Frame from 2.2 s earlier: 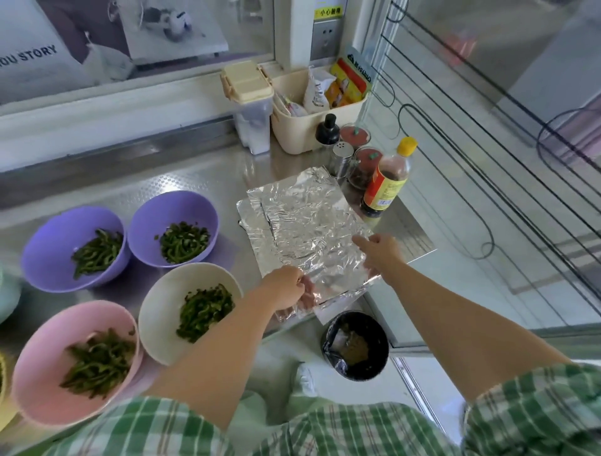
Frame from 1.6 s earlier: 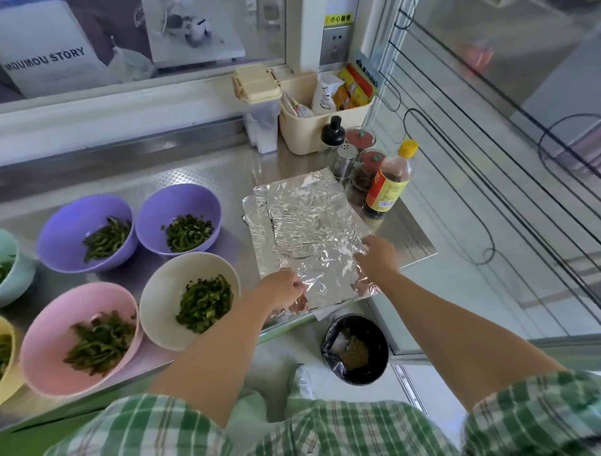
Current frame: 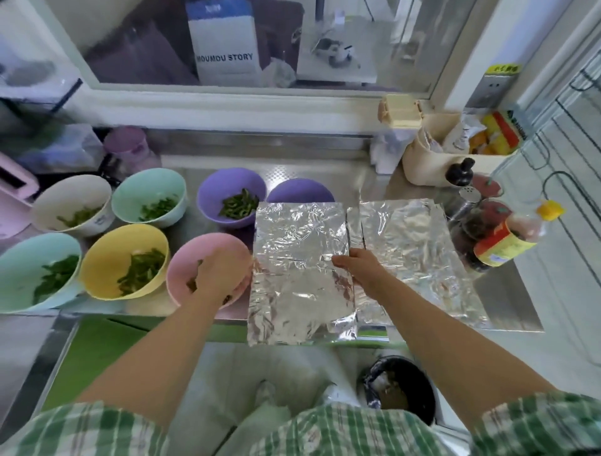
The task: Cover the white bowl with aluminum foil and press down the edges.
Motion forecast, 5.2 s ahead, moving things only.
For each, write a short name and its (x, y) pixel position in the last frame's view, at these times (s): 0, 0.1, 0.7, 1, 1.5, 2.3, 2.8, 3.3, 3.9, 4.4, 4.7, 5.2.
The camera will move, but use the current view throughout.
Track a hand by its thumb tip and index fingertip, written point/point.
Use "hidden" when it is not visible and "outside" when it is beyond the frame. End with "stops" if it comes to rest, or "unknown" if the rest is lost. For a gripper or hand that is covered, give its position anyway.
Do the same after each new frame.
aluminum foil sheet: (300, 271) (301, 273) (326, 276) (324, 275) (322, 282) (327, 276) (319, 274) (315, 277) (318, 275) (319, 278) stops
right hand: (331, 260)/(336, 263) (328, 259)/(331, 263) (355, 274)/(359, 272) (365, 278)/(366, 284) (359, 277)/(364, 284) (380, 270)/(404, 271) (333, 272)/(342, 241) (329, 269)/(341, 239) (335, 267)/(346, 245) (343, 263)/(361, 248) (326, 268)/(333, 242) (329, 265)/(336, 243)

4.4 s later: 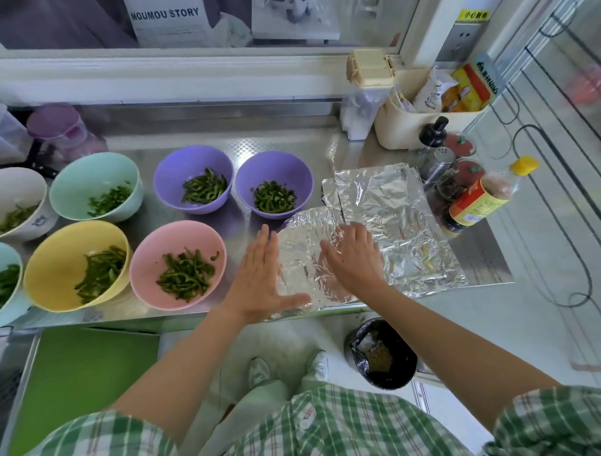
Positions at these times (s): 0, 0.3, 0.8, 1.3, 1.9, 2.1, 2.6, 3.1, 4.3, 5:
aluminum foil sheet: (300, 259) (298, 258) (300, 263) (303, 261) (311, 262) (311, 266) (309, 266) (313, 265) (309, 263) (303, 261)
left hand: (311, 296)/(273, 230) (335, 287)/(288, 242) (329, 293)/(288, 247) (321, 303)/(286, 246) (316, 286)/(279, 234) (306, 269)/(276, 233) (317, 294)/(290, 243) (311, 297)/(279, 247) (312, 311)/(284, 228) (310, 307)/(283, 230)
right hand: (324, 240)/(341, 222) (308, 247)/(311, 218) (310, 244)/(315, 219) (314, 275)/(327, 226) (329, 272)/(345, 230) (354, 251)/(372, 262) (320, 301)/(320, 322) (321, 303)/(332, 308) (318, 283)/(322, 245) (326, 309)/(304, 226)

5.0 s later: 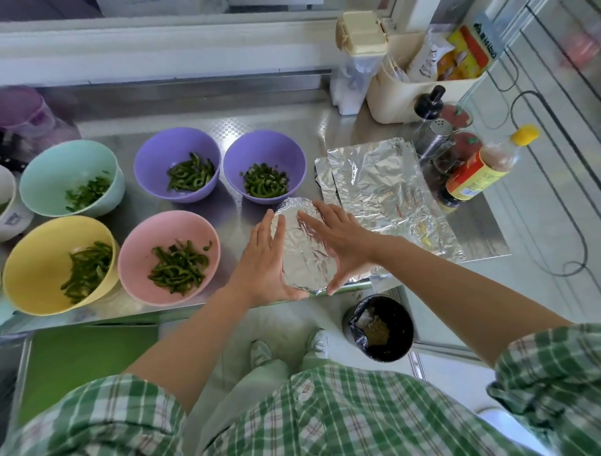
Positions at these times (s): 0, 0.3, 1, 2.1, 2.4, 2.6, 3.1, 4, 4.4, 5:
left hand: (311, 293)/(278, 216) (312, 295)/(269, 216) (308, 297)/(256, 229) (318, 289)/(289, 222) (317, 289)/(290, 224) (318, 289)/(291, 224) (323, 289)/(279, 221) (323, 285)/(274, 228) (324, 282)/(274, 228) (256, 237)/(263, 245)
right hand: (327, 294)/(300, 210) (323, 295)/(301, 211) (319, 298)/(302, 210) (297, 214)/(298, 202) (308, 200)/(292, 205) (330, 211)/(325, 202) (342, 217)/(330, 221) (362, 231)/(359, 219) (353, 237)/(337, 239) (333, 223)/(331, 237)

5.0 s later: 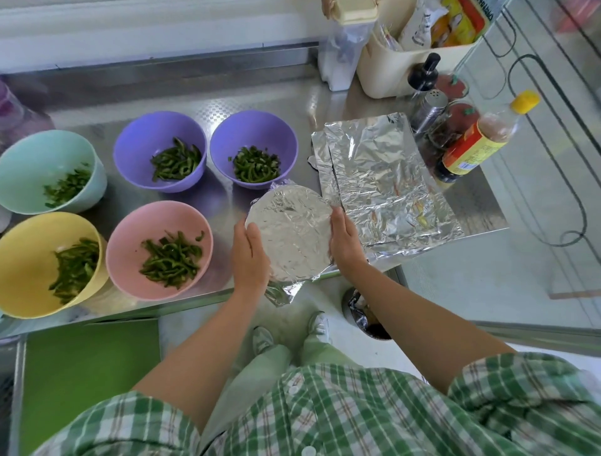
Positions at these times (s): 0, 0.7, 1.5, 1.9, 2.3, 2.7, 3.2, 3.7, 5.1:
aluminum foil sheet: (289, 233) (296, 235) (288, 231) (281, 235) (280, 238) (276, 240) (277, 239) (275, 240) (274, 233)
white bowl of green peppers: (289, 235) (296, 235) (288, 233) (281, 237) (280, 240) (277, 242) (278, 241) (276, 242) (274, 235)
left hand: (249, 224)/(257, 232) (286, 207)/(284, 188) (314, 270)/(289, 212) (333, 271)/(298, 210) (329, 275)/(303, 214) (306, 285)/(304, 227) (311, 275)/(299, 223) (312, 274)/(298, 222) (306, 269)/(273, 212)
right hand: (329, 205)/(327, 220) (334, 206)/(324, 223) (329, 209)/(314, 219) (326, 220)/(314, 226) (331, 219)/(327, 199) (334, 232)/(314, 210) (323, 234)/(319, 223) (327, 236)/(325, 227) (316, 248)/(319, 229)

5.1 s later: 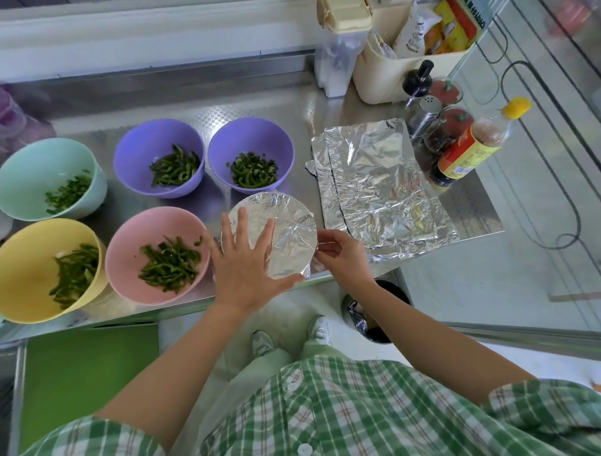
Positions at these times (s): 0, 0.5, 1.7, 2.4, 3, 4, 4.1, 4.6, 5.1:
aluminum foil sheet: (270, 238) (272, 231) (275, 229) (275, 229) (277, 229) (281, 231) stops
white bowl of green peppers: (270, 240) (272, 233) (275, 231) (275, 231) (277, 231) stops
left hand: (303, 273)/(269, 217) (303, 271)/(273, 216) (299, 264)/(264, 218) (309, 261)/(265, 213) (304, 266)/(254, 218) (302, 276)/(256, 220) (303, 274)/(255, 221) (306, 269)/(255, 219) (306, 270)/(256, 220)
right hand: (313, 252)/(315, 233) (312, 240)/(315, 227) (315, 247)/(318, 243) (313, 249)/(306, 241) (319, 242)/(322, 233) (323, 219)/(316, 206) (334, 229)/(327, 211) (332, 250)/(327, 225) (326, 253)/(327, 244)

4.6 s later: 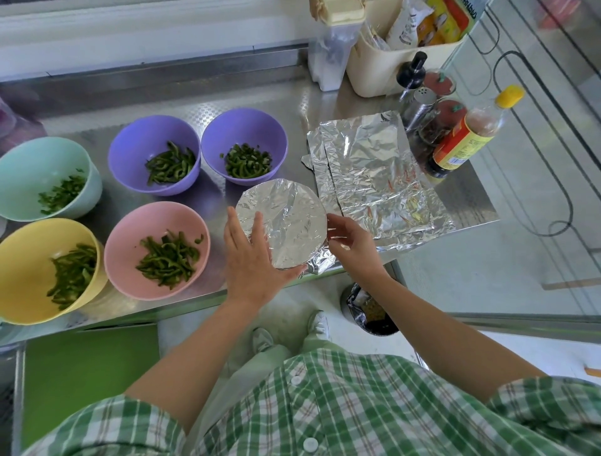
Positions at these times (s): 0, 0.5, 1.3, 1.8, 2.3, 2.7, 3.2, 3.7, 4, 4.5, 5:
left hand: (306, 262)/(254, 214) (306, 263)/(254, 215) (315, 255)/(254, 216) (313, 259)/(253, 217) (310, 258)/(253, 215) (310, 256)/(254, 216) (315, 253)/(255, 219) (312, 259)/(250, 216) (312, 258)/(251, 215) (313, 259)/(252, 215) (314, 251)/(252, 219)
right hand: (331, 242)/(325, 218) (325, 246)/(326, 237) (325, 239)/(325, 226) (327, 220)/(328, 204) (321, 234)/(321, 223) (324, 232)/(328, 229) (323, 230)/(329, 217) (320, 238)/(318, 220) (322, 237)/(322, 223) (320, 235)/(324, 228) (328, 237)/(324, 219)

